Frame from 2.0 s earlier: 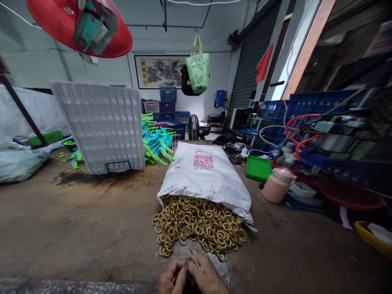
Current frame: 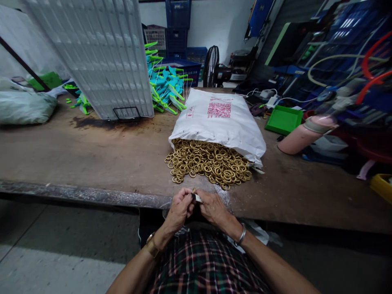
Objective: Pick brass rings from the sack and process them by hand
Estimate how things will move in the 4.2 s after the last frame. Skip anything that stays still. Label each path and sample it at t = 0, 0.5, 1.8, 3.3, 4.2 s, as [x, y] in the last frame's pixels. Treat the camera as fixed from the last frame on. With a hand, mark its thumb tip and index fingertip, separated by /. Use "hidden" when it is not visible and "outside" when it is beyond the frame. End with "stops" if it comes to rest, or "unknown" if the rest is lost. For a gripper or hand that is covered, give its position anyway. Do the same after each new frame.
small trimming knife: [198, 198] [198, 196] [195, 174] hidden [198, 185]
handful of brass rings: [193, 195] [193, 196] [182, 206] [194, 188] [193, 191]
left hand: [194, 193]/[193, 196] [193, 193]/[192, 198] [187, 191]/[186, 194] [196, 184]/[196, 191] [194, 190]/[193, 197]
right hand: [202, 201]/[195, 199] [204, 201]/[197, 198] [199, 178]/[195, 176] [196, 180]/[196, 188] [203, 191]/[196, 186]

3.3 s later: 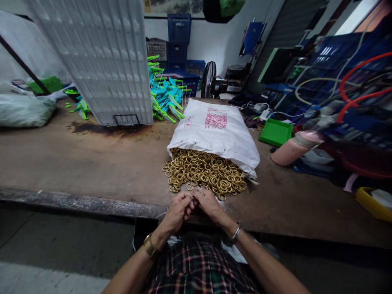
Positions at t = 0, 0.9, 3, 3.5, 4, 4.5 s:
right hand: [193, 190]/[193, 198] [200, 200]/[193, 196] unknown

